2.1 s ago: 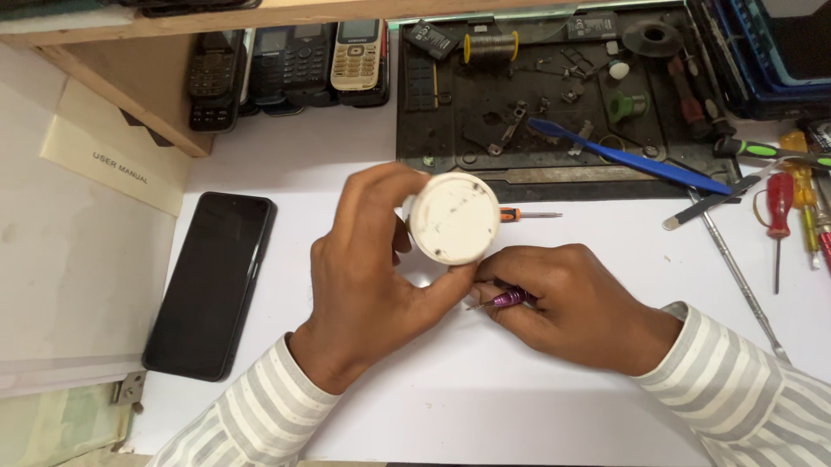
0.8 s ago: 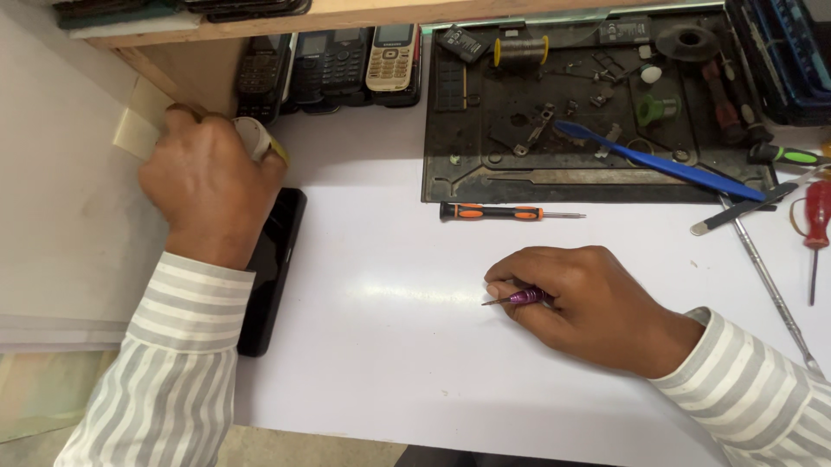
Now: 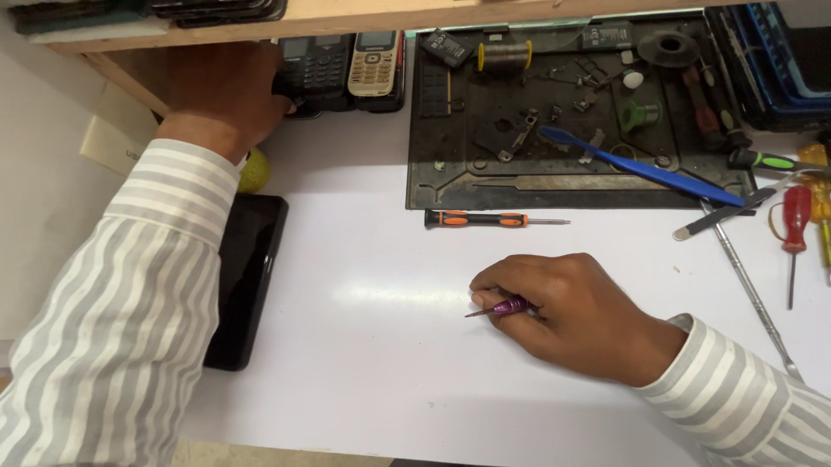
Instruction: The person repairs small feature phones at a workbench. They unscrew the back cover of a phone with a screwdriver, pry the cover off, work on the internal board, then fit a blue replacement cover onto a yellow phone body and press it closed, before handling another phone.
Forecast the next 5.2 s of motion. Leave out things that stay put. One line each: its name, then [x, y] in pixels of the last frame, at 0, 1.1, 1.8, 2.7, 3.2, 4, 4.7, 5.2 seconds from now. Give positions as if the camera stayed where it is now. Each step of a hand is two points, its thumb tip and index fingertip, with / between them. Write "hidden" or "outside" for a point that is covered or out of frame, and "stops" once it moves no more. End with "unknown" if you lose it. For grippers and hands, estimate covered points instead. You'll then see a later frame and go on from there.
purple precision screwdriver: [509, 307] [557, 269] [574, 241] [508, 229] [478, 238] stops
blue and grey feature phone: [293, 62] [380, 161] [480, 209] [416, 236] [410, 231] [430, 243] [460, 274] [460, 275]
orange and black screwdriver: [486, 219] [486, 219] [486, 219] [486, 219] [486, 219] [500, 196] [623, 181] [614, 189]
left hand: [288, 105]/[270, 69] [343, 184]/[348, 182] [477, 245]/[454, 166] [387, 179]/[452, 191] [394, 196]/[436, 201] [428, 210]/[460, 200] [470, 287]/[465, 266] [466, 292]/[462, 267]
right hand: [492, 310]/[481, 294] [511, 253]/[511, 218] [558, 203]/[526, 244] [536, 245]/[522, 224] [508, 254]/[503, 236] [522, 211]/[531, 196] [613, 207]/[596, 185] [601, 217]/[593, 186]

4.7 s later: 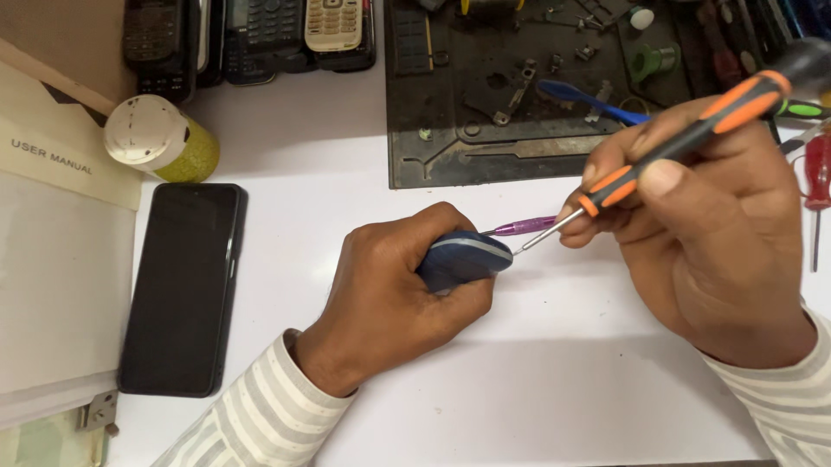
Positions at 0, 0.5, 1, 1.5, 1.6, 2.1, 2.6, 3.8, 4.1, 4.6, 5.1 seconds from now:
blue and grey feature phone: [464, 261] [463, 262] [464, 257] [466, 254] [467, 252] [467, 250] [469, 245] [447, 222] [452, 218] [477, 250] [450, 225]
orange and black screwdriver: [682, 145] [667, 155] [635, 161] [644, 200] [633, 165] [618, 170] [607, 159] [593, 235] [568, 276] [610, 170] [594, 240]
left hand: [480, 278]/[471, 254] [476, 284]/[468, 255] [479, 280]/[462, 250] [478, 277]/[455, 229] [485, 273]/[455, 220] [505, 272]/[467, 209] [514, 268]/[465, 201] [476, 256]/[441, 188] [474, 260]/[451, 178] [476, 281]/[484, 201] [495, 254]/[455, 185]
right hand: [657, 177]/[634, 150] [641, 189]/[629, 151] [575, 206]/[558, 188] [563, 227]/[572, 193] [576, 197]/[566, 178] [560, 206]/[556, 185] [571, 191]/[554, 176] [528, 219]/[526, 227] [506, 259]/[521, 231] [576, 187]/[548, 190] [552, 242]/[524, 195]

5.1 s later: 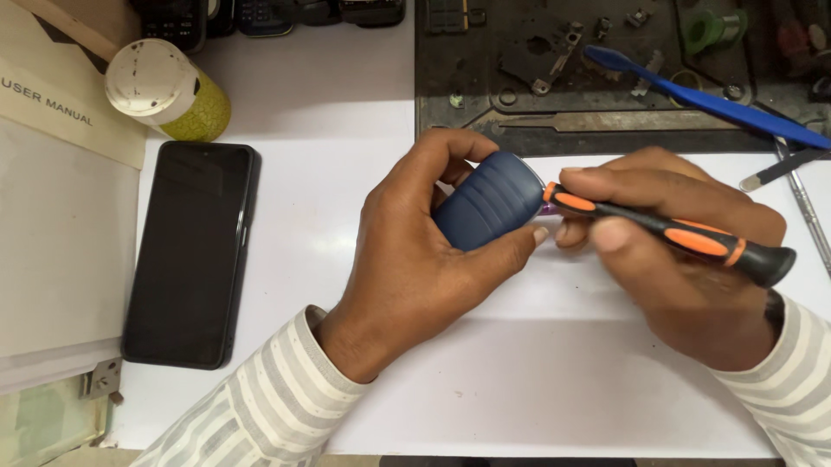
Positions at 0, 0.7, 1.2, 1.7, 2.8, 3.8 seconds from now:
blue and grey feature phone: [487, 202] [474, 192] [476, 211] [483, 194] [470, 206] [486, 217]
orange and black screwdriver: [653, 226] [605, 243] [586, 249] [666, 189] [592, 131] [580, 165]
left hand: [534, 236]/[495, 158] [511, 226]/[476, 150] [479, 218]/[460, 157] [484, 227]/[466, 144] [465, 203]/[444, 134] [480, 220]/[466, 138]
right hand: [599, 226]/[572, 173] [575, 237]/[548, 182] [553, 256]/[523, 199] [610, 183]/[601, 151] [595, 159]/[612, 135] [579, 194]/[592, 133]

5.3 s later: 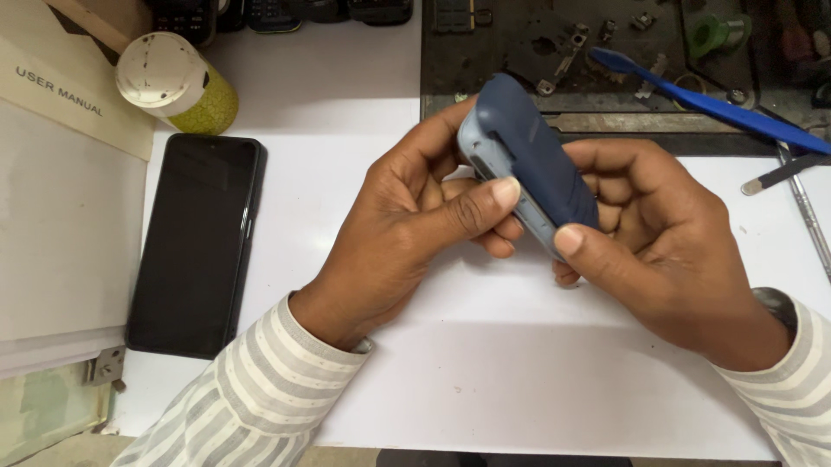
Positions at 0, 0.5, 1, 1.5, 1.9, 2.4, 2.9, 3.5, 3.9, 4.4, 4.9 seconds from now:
blue and grey feature phone: [528, 166] [527, 174] [528, 174] [526, 175] [539, 172] [537, 200] [535, 198] [525, 216] [520, 219] [547, 172] [533, 240]
blue feature phone with yellow trim: [273, 16] [273, 16] [273, 16] [273, 16] [273, 16] [273, 16] [273, 16] [318, 95] [343, 138] [376, 155] [461, 254]
left hand: [503, 186]/[506, 104] [506, 184]/[503, 110] [511, 189]/[501, 97] [488, 156]/[510, 137] [480, 154]/[507, 134] [473, 144]/[501, 141] [431, 112]/[442, 99] [295, 67]/[294, 56] [328, 151]/[309, 150] [388, 189]/[336, 110] [392, 206]/[512, 200]
right hand: [566, 231]/[563, 163] [569, 238]/[557, 173] [567, 245]/[557, 179] [544, 249]/[571, 166] [555, 239]/[548, 188] [579, 219]/[543, 236] [578, 208]/[549, 234] [568, 239]/[540, 235] [563, 245]/[546, 253] [590, 207]/[562, 201] [536, 270]/[527, 216]

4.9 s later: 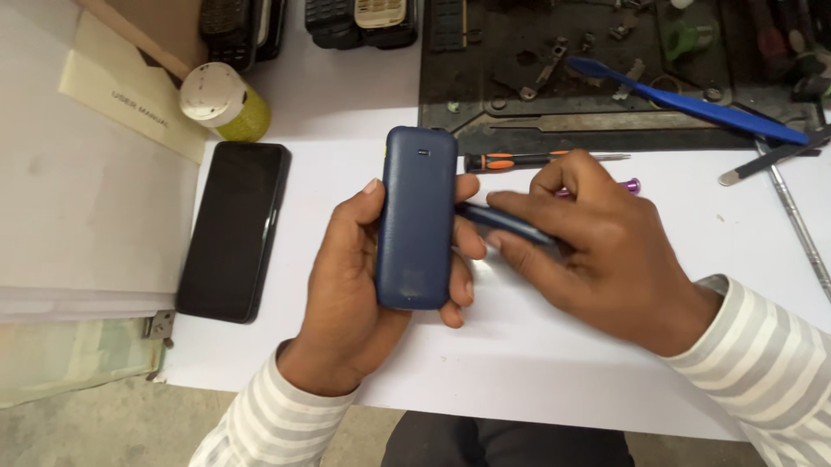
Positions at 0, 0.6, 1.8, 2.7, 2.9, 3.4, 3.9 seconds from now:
blue and grey feature phone: [509, 224] hidden hidden [297, 51] stops
blue feature phone with yellow trim: [417, 218] [482, 203] [567, 116] [501, 169] [482, 155] [489, 155] [481, 140]
left hand: [368, 184]/[470, 179] [487, 210]/[498, 190] [316, 54]/[290, 19] [484, 165]/[492, 102] [474, 146]/[487, 85] [445, 115]/[468, 84] [453, 127]/[456, 86]
right hand: [503, 246]/[495, 199] [507, 248]/[491, 202] [566, 170]/[571, 139] [556, 162]/[511, 183] [545, 197]/[503, 179] [573, 168]/[518, 178] [555, 186]/[539, 134]

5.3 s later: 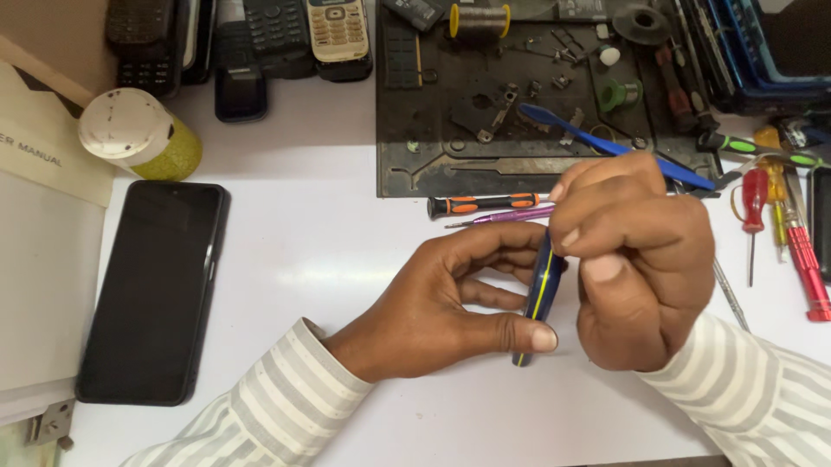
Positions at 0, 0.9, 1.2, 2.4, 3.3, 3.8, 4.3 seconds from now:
blue feature phone with yellow trim: [541, 293] [519, 304] [521, 307] [443, 248] [434, 280] [416, 227] [416, 220]
long metal pry tool: [728, 293] [728, 293] [728, 293] hidden [771, 235] [529, 180] [666, 179]
left hand: [549, 348]/[557, 243] [511, 305]/[549, 230] [522, 315]/[551, 232] [410, 160]/[477, 162] [473, 280]/[489, 222] [457, 246]/[435, 166] [446, 224]/[444, 167]
right hand: [598, 251]/[586, 237] [566, 242]/[563, 222] [580, 243]/[576, 221] [598, 193]/[601, 181] [778, 246]/[761, 232] [546, 190]/[539, 182] [681, 149]/[671, 155]

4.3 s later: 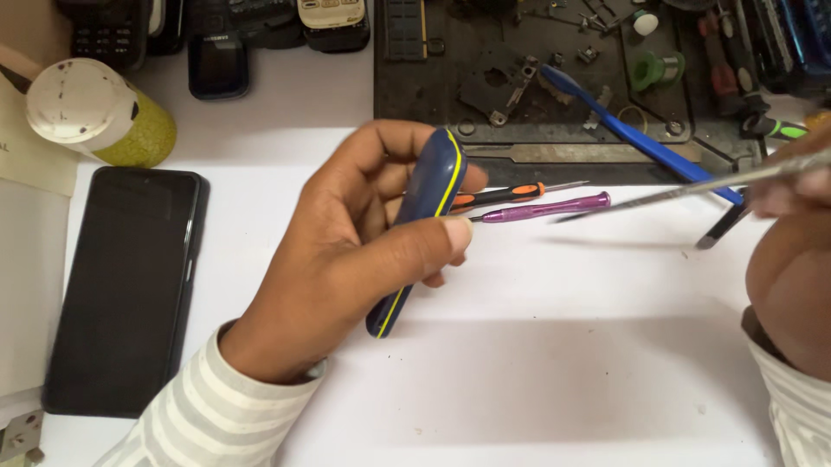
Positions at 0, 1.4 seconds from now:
blue feature phone with yellow trim: [417, 227] [431, 201]
long metal pry tool: [727, 183] [572, 190]
left hand: [453, 235]/[452, 162] [482, 258]/[462, 133]
right hand: [743, 143]/[727, 149] [587, 204]/[582, 182]

